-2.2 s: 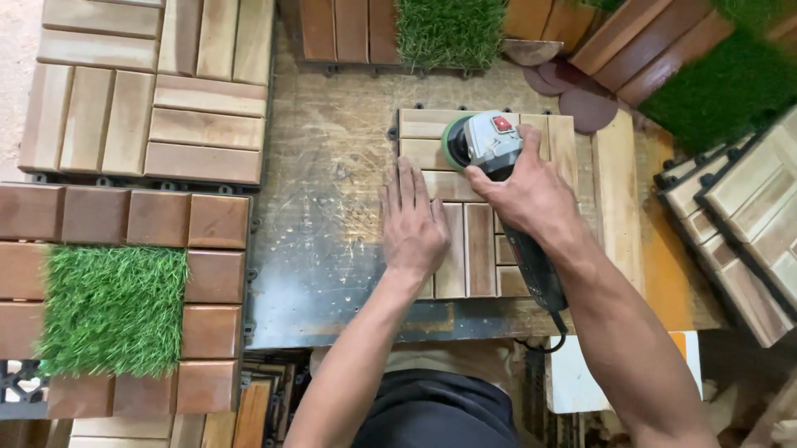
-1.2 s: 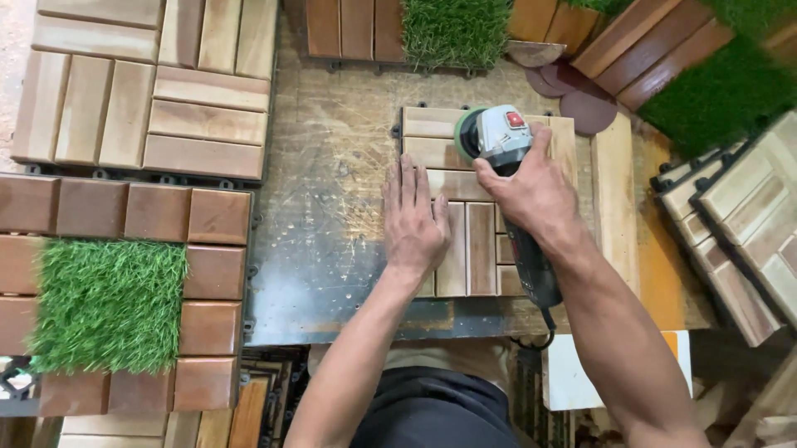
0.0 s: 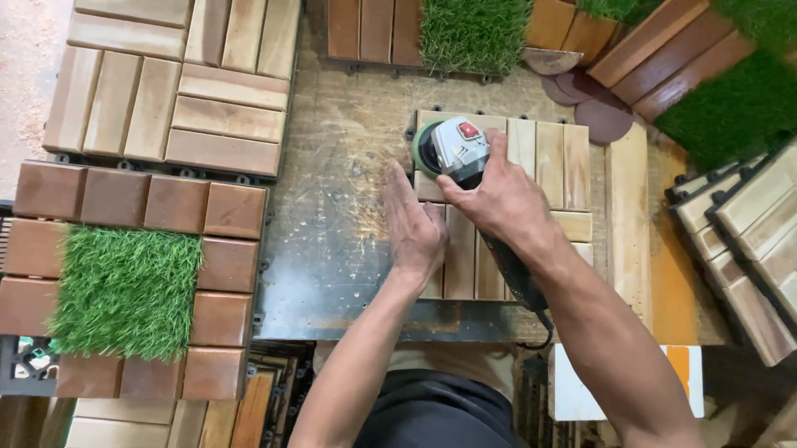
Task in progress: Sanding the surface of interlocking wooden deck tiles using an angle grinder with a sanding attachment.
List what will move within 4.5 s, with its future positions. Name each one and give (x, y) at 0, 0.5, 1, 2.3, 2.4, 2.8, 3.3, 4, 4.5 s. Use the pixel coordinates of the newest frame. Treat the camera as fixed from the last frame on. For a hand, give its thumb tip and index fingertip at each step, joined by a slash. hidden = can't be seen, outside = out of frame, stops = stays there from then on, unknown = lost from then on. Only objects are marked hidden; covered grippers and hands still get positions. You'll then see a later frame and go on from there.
angle grinder with green sanding pad: (483, 203) (534, 193) (578, 202) (480, 200) (480, 196) (528, 183) (604, 185) (530, 172) (488, 163)
left hand: (426, 203)/(397, 166) (434, 202)/(407, 165) (435, 203)/(410, 165) (428, 204)/(395, 168) (428, 204)/(396, 167) (453, 204)/(426, 165) (496, 178)/(458, 129) (440, 149)/(435, 105) (407, 148)/(382, 109)
right hand: (443, 178)/(488, 139) (506, 160)/(558, 132) (556, 163)/(613, 147) (436, 175)/(484, 137) (439, 167)/(486, 133) (497, 145)/(550, 119) (578, 141)/(640, 126) (501, 136)/(555, 113) (456, 133)/(507, 102)

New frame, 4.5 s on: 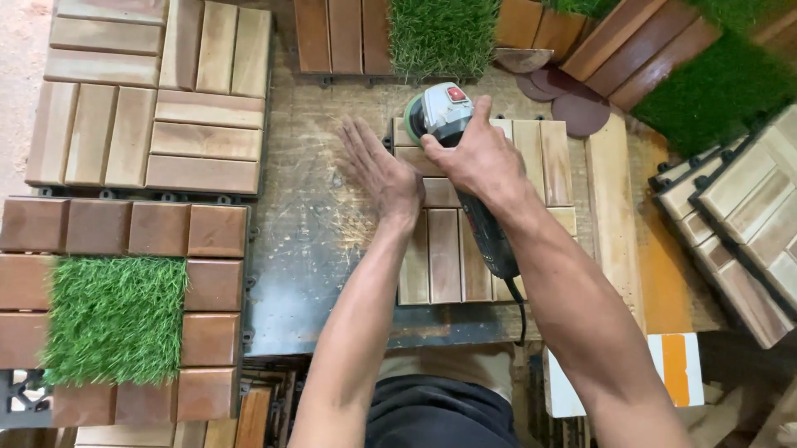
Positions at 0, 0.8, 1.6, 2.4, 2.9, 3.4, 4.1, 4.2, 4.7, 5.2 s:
angle grinder with green sanding pad: (463, 167) (520, 164) (581, 223) (605, 239) (599, 232) (580, 203) (556, 275) (544, 277) (591, 307) (568, 307)
left hand: (386, 155)/(356, 119) (431, 157)/(418, 118) (445, 156)/(428, 122) (447, 157)/(429, 123) (447, 157)/(430, 123) (440, 154)/(428, 122) stops
right hand: (428, 139)/(478, 105) (488, 129)/(544, 103) (547, 190)/(600, 168) (576, 207)/(631, 189) (570, 199)/(627, 183) (551, 167)/(606, 150) (524, 249)/(577, 222) (510, 256)/(561, 224) (558, 281)/(618, 258) (534, 284)/(592, 253)

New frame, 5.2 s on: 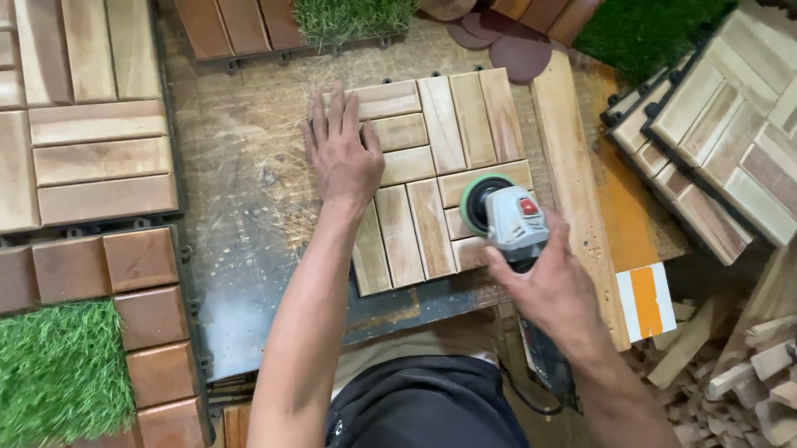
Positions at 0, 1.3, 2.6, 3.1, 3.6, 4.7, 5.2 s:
angle grinder with green sanding pad: (527, 271) (489, 345) (421, 365) (553, 309) (514, 313) (523, 239) (462, 265)
left hand: (367, 126)/(356, 93) (373, 128)/(355, 95) (401, 127)/(355, 89) (406, 133)/(356, 88) (410, 136)/(358, 88) (412, 131)/(361, 95) (397, 116)/(362, 93)
right hand: (488, 254)/(545, 210) (451, 344)/(496, 275) (384, 370)/(421, 294) (516, 290)/(572, 250) (476, 301)/(528, 253) (481, 217)/(539, 186) (416, 252)/(465, 209)

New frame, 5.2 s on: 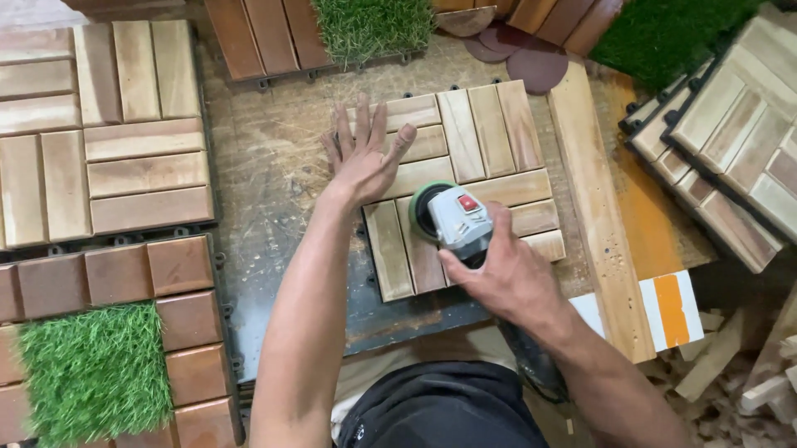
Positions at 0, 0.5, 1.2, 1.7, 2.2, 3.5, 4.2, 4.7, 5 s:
angle grinder with green sanding pad: (483, 270) (590, 246) (478, 307) (603, 294) (468, 321) (570, 161) (539, 183) (542, 142) (531, 196)
left hand: (419, 127)/(384, 106) (418, 137)/(381, 102) (421, 132)/(385, 106) (424, 143)/(378, 101) (397, 138)/(375, 109) (467, 197)/(411, 148) (483, 254)/(450, 196) (446, 240)/(406, 191) (446, 240)/(407, 192)
right hand: (439, 258)/(485, 216) (560, 209)/(613, 198) (439, 304)/(480, 253) (569, 264)/(625, 243) (434, 327)/(466, 260) (532, 120)/(594, 89) (498, 153)/(548, 120) (491, 103)/(557, 70) (476, 167)/(526, 132)

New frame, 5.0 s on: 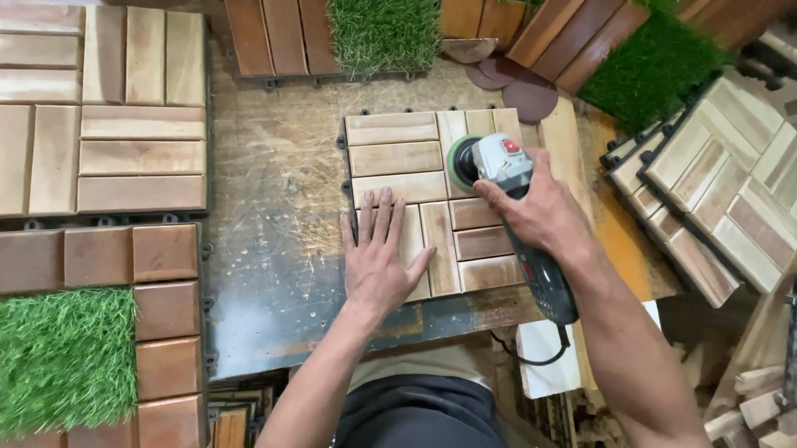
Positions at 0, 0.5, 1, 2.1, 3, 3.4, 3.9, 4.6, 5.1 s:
angle grinder with green sanding pad: (522, 214) (504, 207) (452, 158) (558, 191) (443, 219) (540, 212) (535, 282) (555, 295) (553, 275)
unfinished wooden deck tile: (447, 200) (447, 200) (447, 200) (447, 200) (447, 200) (447, 200) (448, 204) (414, 179) (412, 176)
left hand: (437, 250)/(403, 201) (429, 244)/(377, 196) (425, 243)/(378, 195) (424, 220)/(377, 176) (375, 205)/(321, 177) (426, 263)/(356, 204) (400, 320)/(360, 234) (334, 282)/(315, 200) (383, 144)/(317, 137)
right hand: (474, 181)/(521, 154) (460, 176)/(508, 153) (401, 136)/(468, 100) (519, 153)/(580, 145) (396, 199)/(446, 167) (501, 173)/(560, 157) (490, 251)/(544, 227) (512, 274)/(558, 246) (509, 250)/(555, 213)

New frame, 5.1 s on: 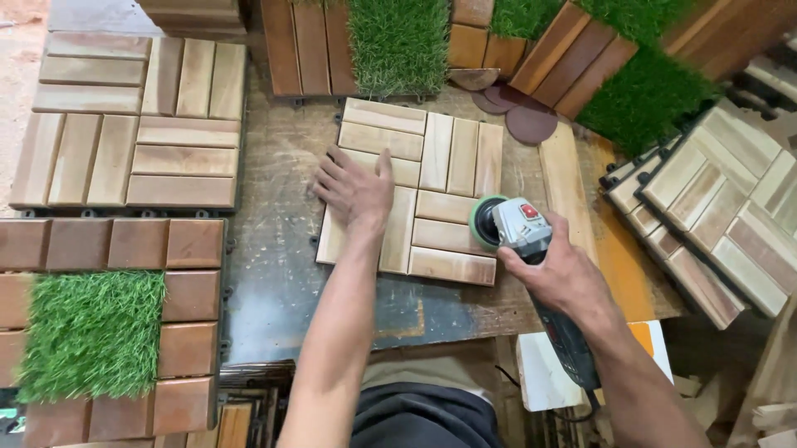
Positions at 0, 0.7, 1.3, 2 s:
angle grinder with green sanding pad: (542, 276) (569, 276) (481, 289) (596, 283)
unfinished wooden deck tile: (417, 189) (420, 230) stops
left hand: (390, 157)/(332, 150) (410, 193)/(366, 159) (430, 170)/(415, 143) (422, 155)/(414, 132)
right hand: (499, 250)/(545, 220) (525, 250)/(571, 223) (444, 280)/(480, 240) (588, 245)/(595, 255)

